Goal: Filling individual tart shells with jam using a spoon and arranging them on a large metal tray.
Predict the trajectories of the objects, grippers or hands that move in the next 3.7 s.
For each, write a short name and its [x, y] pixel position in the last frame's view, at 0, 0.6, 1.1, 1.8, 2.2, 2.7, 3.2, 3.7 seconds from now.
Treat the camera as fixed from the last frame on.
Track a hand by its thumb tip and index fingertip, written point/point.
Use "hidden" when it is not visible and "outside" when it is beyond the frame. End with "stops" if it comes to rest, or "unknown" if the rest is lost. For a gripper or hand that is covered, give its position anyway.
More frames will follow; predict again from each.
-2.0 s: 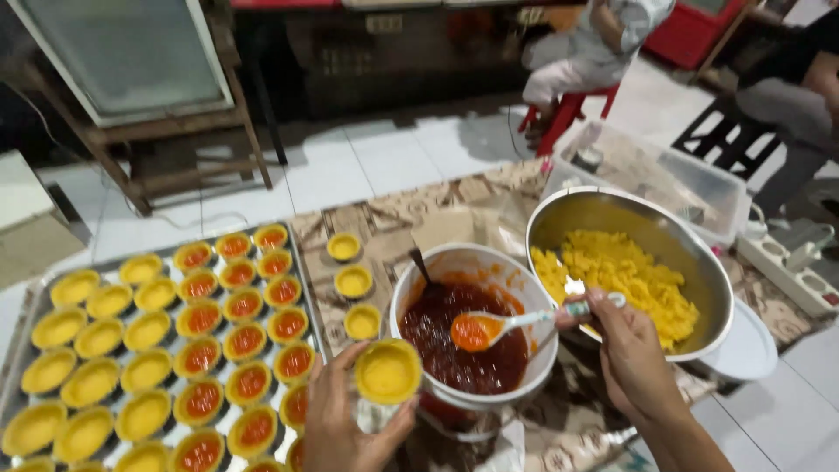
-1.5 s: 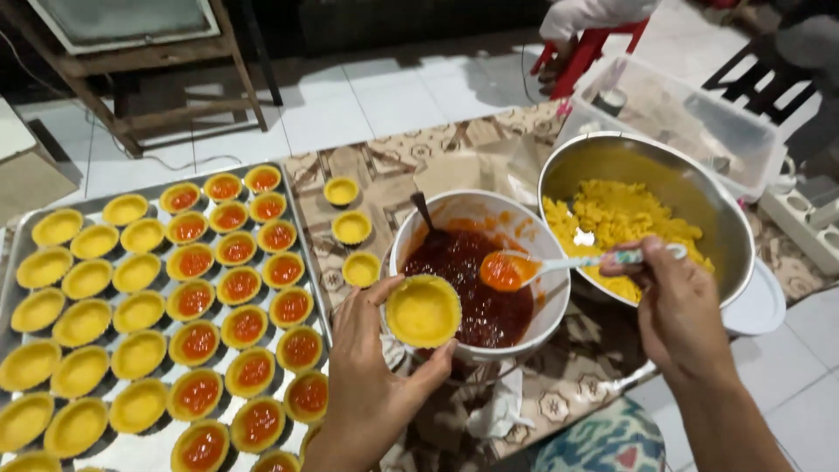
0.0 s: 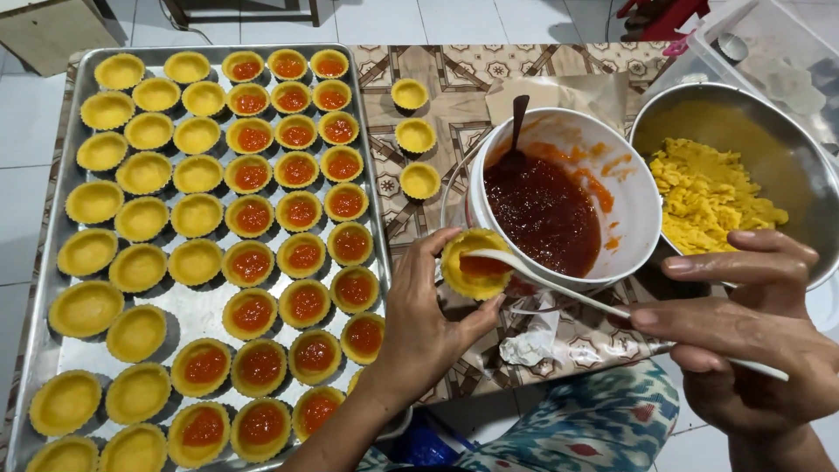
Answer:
white spoon with floral handle: [610, 309] [592, 310] [601, 318] [610, 306] [551, 291] [531, 308] [567, 312] [545, 309]
yellow tart shell: [477, 264] [483, 263] [486, 263] [471, 261] [430, 262] stops
left hand: [503, 300]/[458, 233] [503, 301]/[462, 230] [507, 303]/[467, 231] [496, 298]/[450, 229] [458, 304]/[408, 231] [452, 309]/[403, 239] stops
right hand: [691, 348]/[640, 323] [661, 358]/[621, 328] [680, 370]/[632, 336] [714, 323]/[648, 323] [658, 315]/[597, 303] [596, 348]/[563, 322] [643, 361]/[601, 331] [612, 347]/[571, 326]

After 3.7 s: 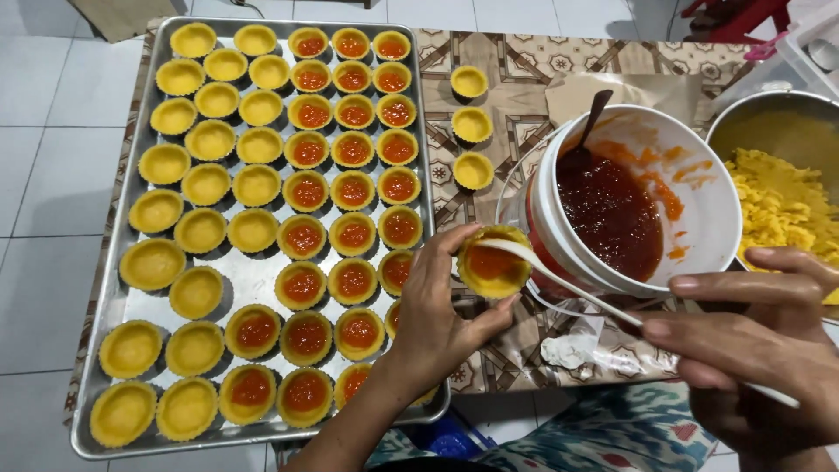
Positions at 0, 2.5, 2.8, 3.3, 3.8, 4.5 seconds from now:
white spoon with floral handle: [623, 315] hidden [680, 230] [690, 232] [686, 230] [654, 215]
yellow tart shell: [494, 261] [233, 275] [242, 285] [246, 284] stops
left hand: [516, 306]/[475, 231] [266, 291]/[220, 258] [266, 305]/[217, 271] unknown

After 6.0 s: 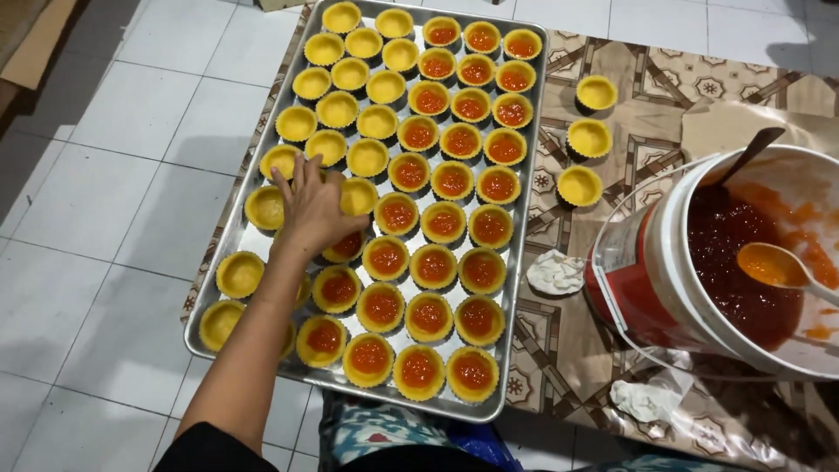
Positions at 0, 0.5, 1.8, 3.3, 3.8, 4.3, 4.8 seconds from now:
white spoon with floral handle: outside outside [812, 265] outside outside outside outside
yellow tart shell: [355, 197] [349, 192] [531, 301] [654, 382] [685, 317] [718, 312] [706, 311]
left hand: [376, 219]/[341, 181] [370, 222]/[336, 170] [535, 346]/[518, 264] [643, 444]/[646, 284] [686, 379]/[688, 264] [734, 370]/[710, 261] [714, 369]/[703, 257]

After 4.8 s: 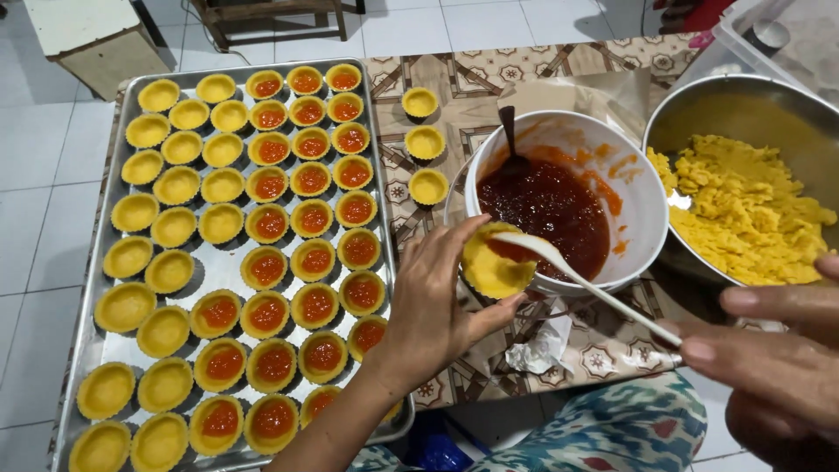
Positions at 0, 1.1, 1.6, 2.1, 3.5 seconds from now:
white spoon with floral handle: [623, 307] [594, 329] [577, 323] [573, 323] [579, 310]
yellow tart shell: [498, 260] [480, 265] [474, 266] [472, 266] [464, 266]
left hand: [524, 304]/[484, 217] [508, 310]/[460, 220] [503, 308]/[455, 221] [501, 308]/[452, 222] [491, 308]/[443, 222]
right hand: [741, 383]/[682, 348] [712, 425]/[658, 374] [672, 403]/[627, 350] [713, 398]/[643, 367] [695, 400]/[650, 354]

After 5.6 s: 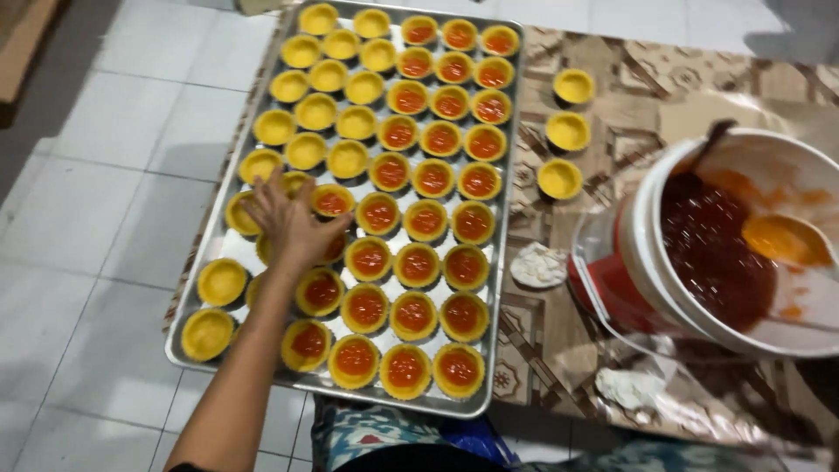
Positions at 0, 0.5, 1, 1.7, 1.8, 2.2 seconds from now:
crumpled white tissue: [537, 265] [537, 265] [537, 265] [545, 284] [546, 277] [557, 299]
left hand: [357, 221]/[314, 186] [454, 259]/[456, 220] [514, 292]/[519, 305] [567, 332]/[543, 276] [529, 324]/[550, 279] [538, 310]/[574, 296]

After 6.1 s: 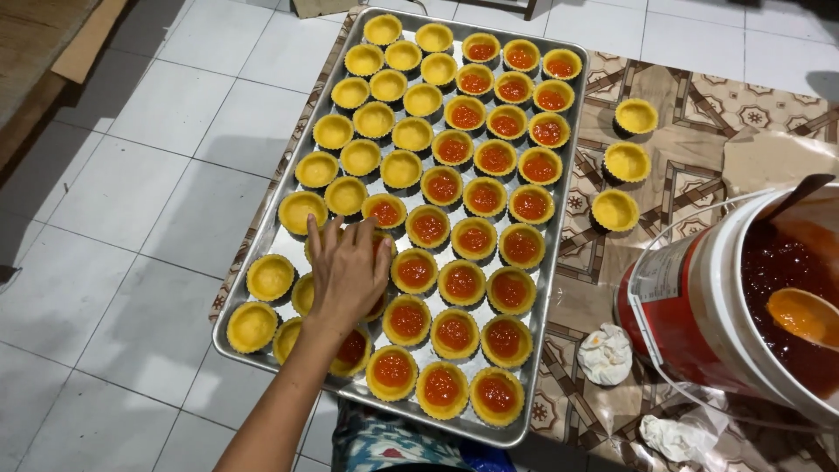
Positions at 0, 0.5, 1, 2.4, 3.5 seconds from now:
yellow tart shell: [401, 169] [401, 169] [399, 167] [456, 234] [518, 335]
left hand: [388, 241]/[377, 224] [383, 207]/[376, 186] [411, 190]/[383, 149] [478, 269]/[443, 205] [535, 378]/[511, 293]

